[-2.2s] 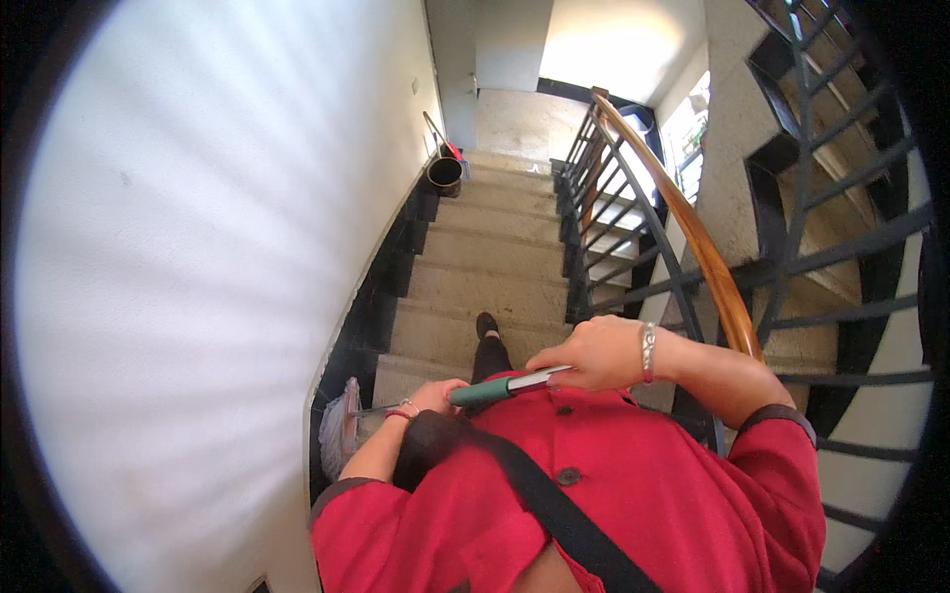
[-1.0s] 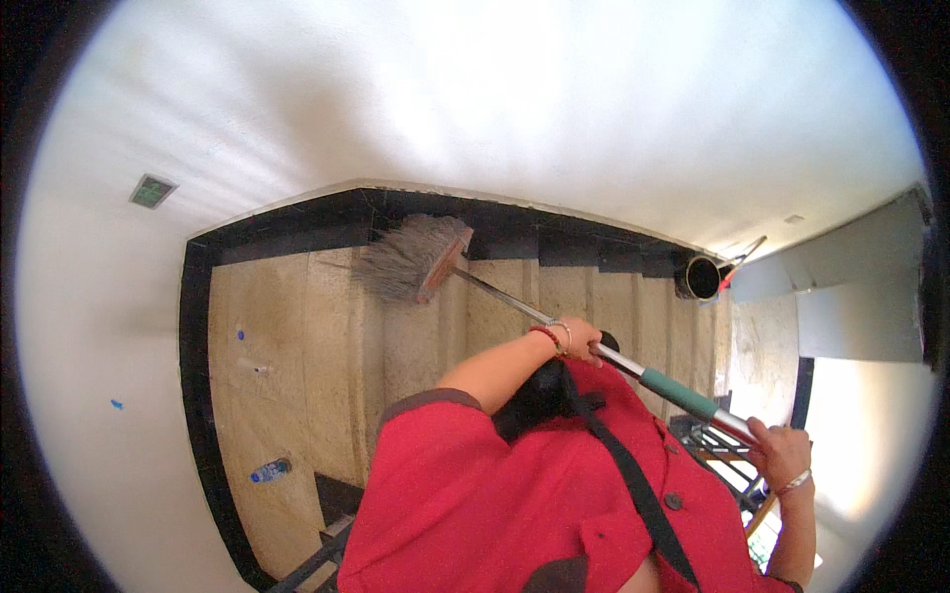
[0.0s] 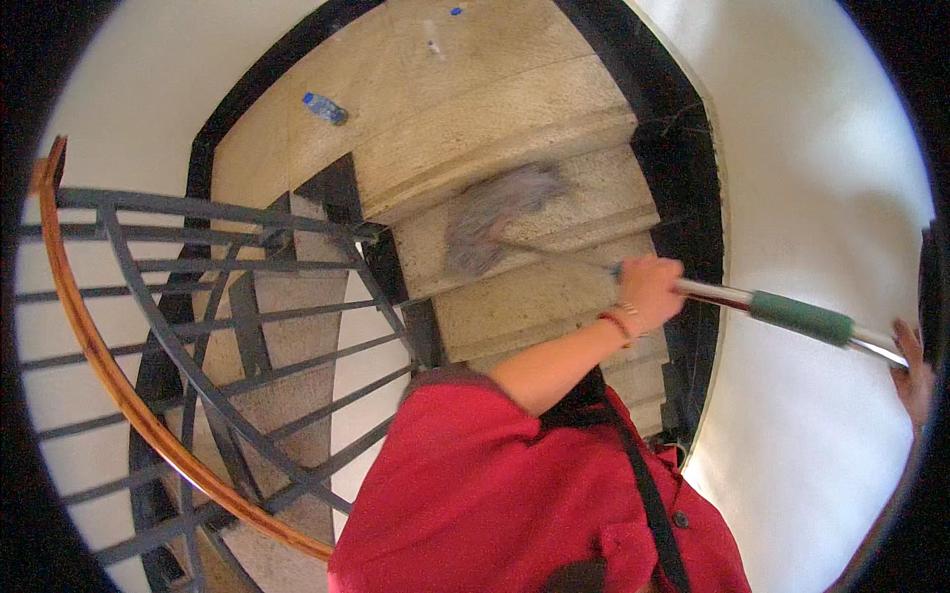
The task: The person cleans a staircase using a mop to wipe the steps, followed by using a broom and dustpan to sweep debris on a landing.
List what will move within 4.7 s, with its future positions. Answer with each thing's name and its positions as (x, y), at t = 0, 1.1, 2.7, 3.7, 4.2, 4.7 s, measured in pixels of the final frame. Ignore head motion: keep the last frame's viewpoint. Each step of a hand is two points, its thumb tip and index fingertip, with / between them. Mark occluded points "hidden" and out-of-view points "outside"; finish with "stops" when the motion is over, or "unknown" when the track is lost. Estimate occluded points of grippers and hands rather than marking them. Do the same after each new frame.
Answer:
grey string mop with metal handle and green grip: (586, 262) (721, 436) (568, 476) (493, 531) (576, 495) (717, 454)
left hand: (672, 289)/(662, 285) (724, 487)/(725, 483) (628, 485)/(628, 478) (538, 505)/(538, 505) (643, 510)/(645, 507) (737, 502)/(740, 497)

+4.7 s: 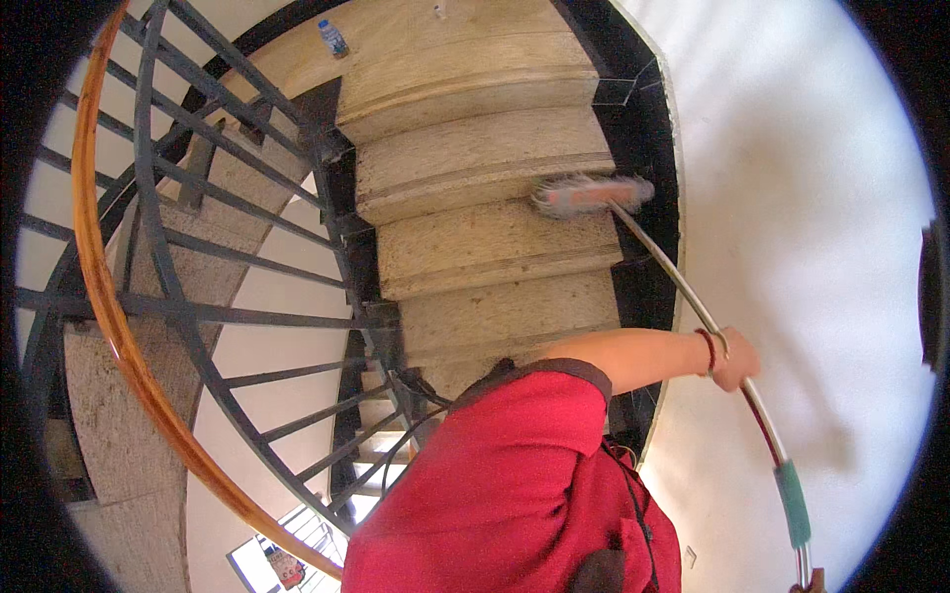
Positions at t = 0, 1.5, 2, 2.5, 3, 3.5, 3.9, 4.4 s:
grey string mop with metal handle and green grip: (675, 277) (530, 248) (518, 244) (530, 248) (597, 288) (468, 283) (510, 275) (658, 383)
left hand: (726, 378)/(729, 375) (550, 360)/(556, 356) (546, 349)/(547, 348) (564, 369)/(573, 360) (649, 368)/(654, 361) (544, 310)/(546, 302) (562, 313)/(563, 308) (649, 443)/(649, 443)
right hand: (782, 592)/(799, 574) (465, 216)/(475, 210) (452, 250)/(457, 251) (498, 243)/(500, 228) (705, 435)/(710, 430) (640, 337)/(630, 310) (643, 358)/(643, 325) (651, 510)/(665, 499)

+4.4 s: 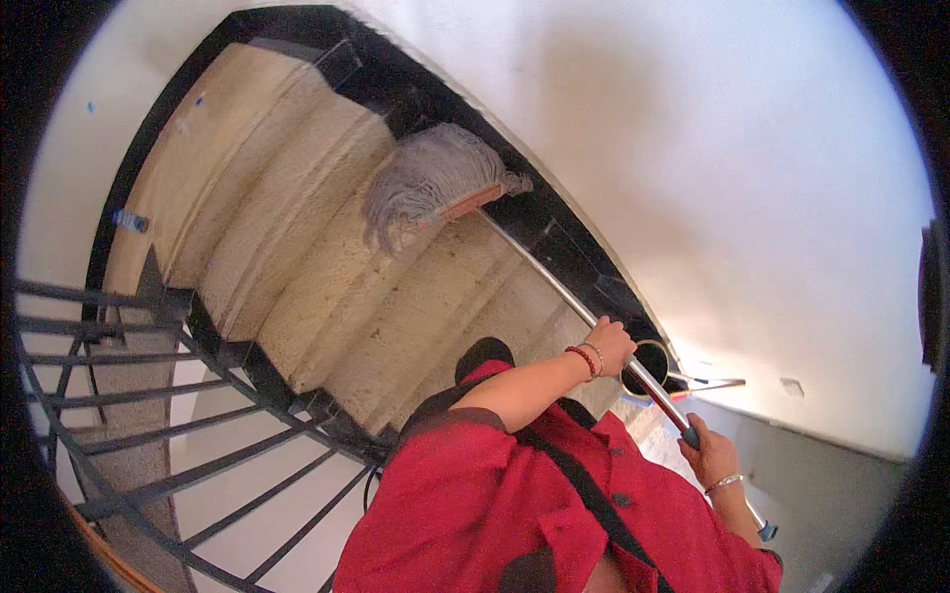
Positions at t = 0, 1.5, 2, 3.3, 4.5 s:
grey string mop with metal handle and green grip: (557, 285) (387, 438) (606, 354) (548, 464) (504, 571)
left hand: (615, 360)/(616, 359) (437, 404)/(428, 393) (658, 380)/(666, 372) (612, 435)/(604, 422) (588, 541)/(580, 538)
right hand: (679, 445)/(690, 416) (470, 402)/(466, 382) (719, 425)/(724, 407) (672, 439)/(658, 435) unknown

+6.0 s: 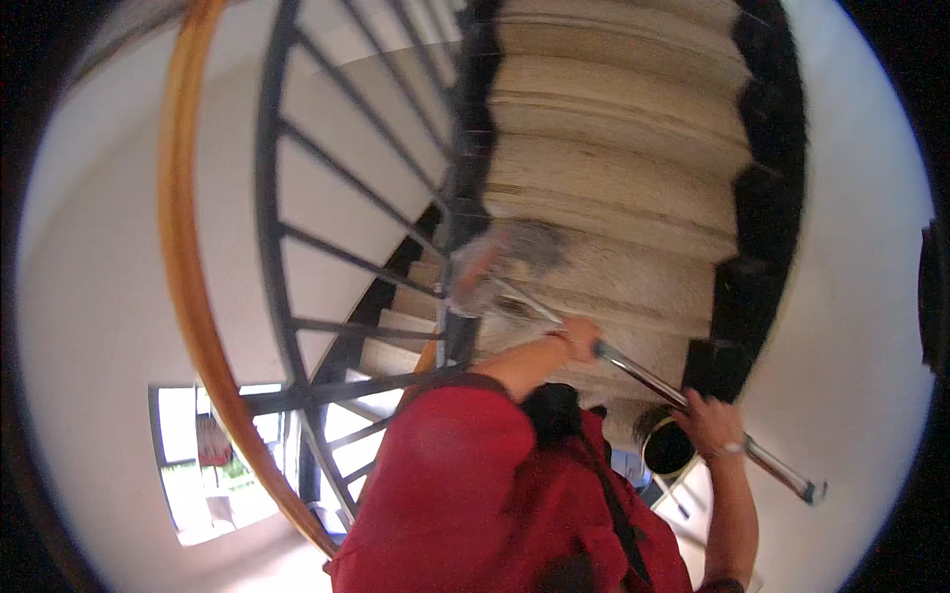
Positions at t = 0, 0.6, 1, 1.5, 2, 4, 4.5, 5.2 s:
grey string mop with metal handle and green grip: (542, 310) (730, 381) (736, 413) (722, 404) (706, 456) (617, 475) (551, 472) (601, 502)
left hand: (599, 363)/(601, 339) (726, 450)/(739, 441) (727, 499)/(728, 490) (731, 447)/(727, 435) (699, 468)/(697, 454) (634, 507)/(635, 503) (569, 485)/(571, 483) (621, 547)/(624, 546)
right hand: (685, 414)/(703, 400) (770, 529)/(786, 511) (742, 515)/(749, 514) (756, 467)/(765, 459) (749, 564)/(764, 562) outside (602, 575)/(616, 570) outside

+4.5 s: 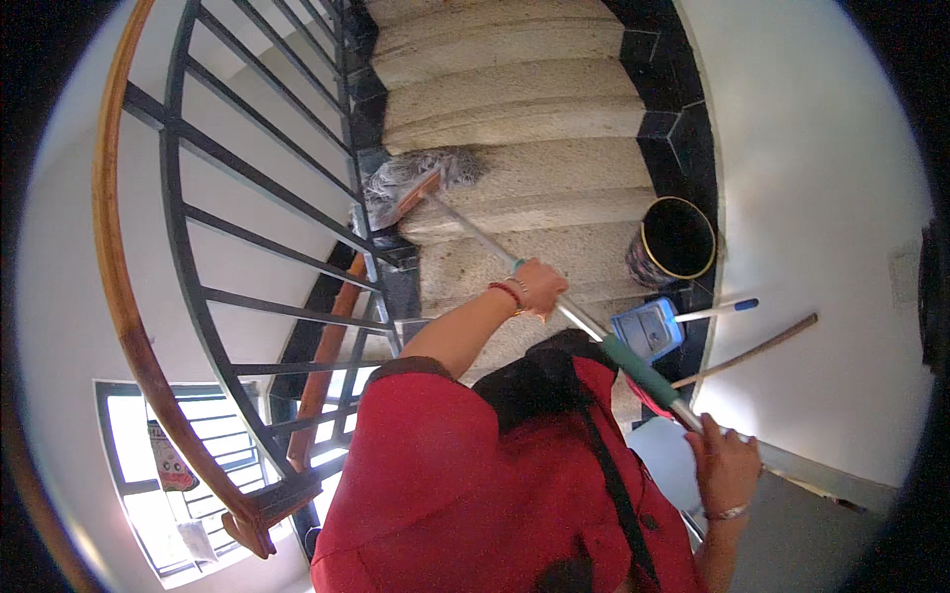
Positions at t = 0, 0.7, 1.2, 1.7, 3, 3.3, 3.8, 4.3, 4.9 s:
grey string mop with metal handle and green grip: (487, 240) (609, 297) (480, 312) (528, 304) (614, 313) (635, 314) (616, 320) (580, 412) (562, 412)
left hand: (546, 303)/(549, 298) (694, 380)/(697, 378) (547, 328)/(545, 324) (610, 350)/(609, 342) (637, 386)/(633, 385) (635, 391)/(634, 387) (633, 374)/(636, 369) (613, 451)/(612, 450) (593, 470)/(600, 466)
right hand: (689, 442)/(711, 420) (829, 535)/(847, 517) (725, 366)/(743, 354) (805, 428)/(822, 418) (748, 519)/(766, 526) (729, 527)/(745, 533) (713, 534)/(735, 507) (645, 587)/(663, 567) (609, 578)/(612, 555)

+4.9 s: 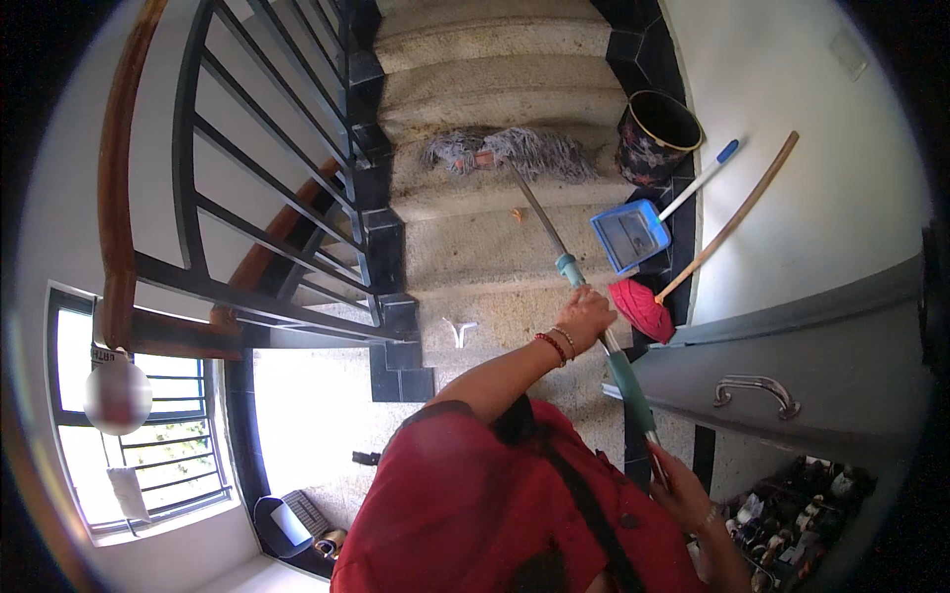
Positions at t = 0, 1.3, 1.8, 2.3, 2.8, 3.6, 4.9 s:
red broom with wooden handle: (711, 248) (711, 248) (711, 248) (720, 245) (695, 294) (664, 340) (565, 292)
blue dustpan with white handle: (635, 233) (635, 233) (635, 233) (635, 233) (635, 233) (663, 208) (453, 363)
left hand: (598, 332)/(607, 325) (468, 339)/(463, 334) (441, 383)/(437, 377) (603, 218)/(605, 204) (730, 160)/(720, 118) (697, 98)/(683, 79) (378, 326)/(368, 327)
right hand: (656, 488)/(653, 447) (637, 289)/(637, 292) (718, 229)/(721, 242) (736, 207)/(736, 213) (718, 271)/(715, 262) (674, 368)/(673, 377) (628, 380)/(639, 377)

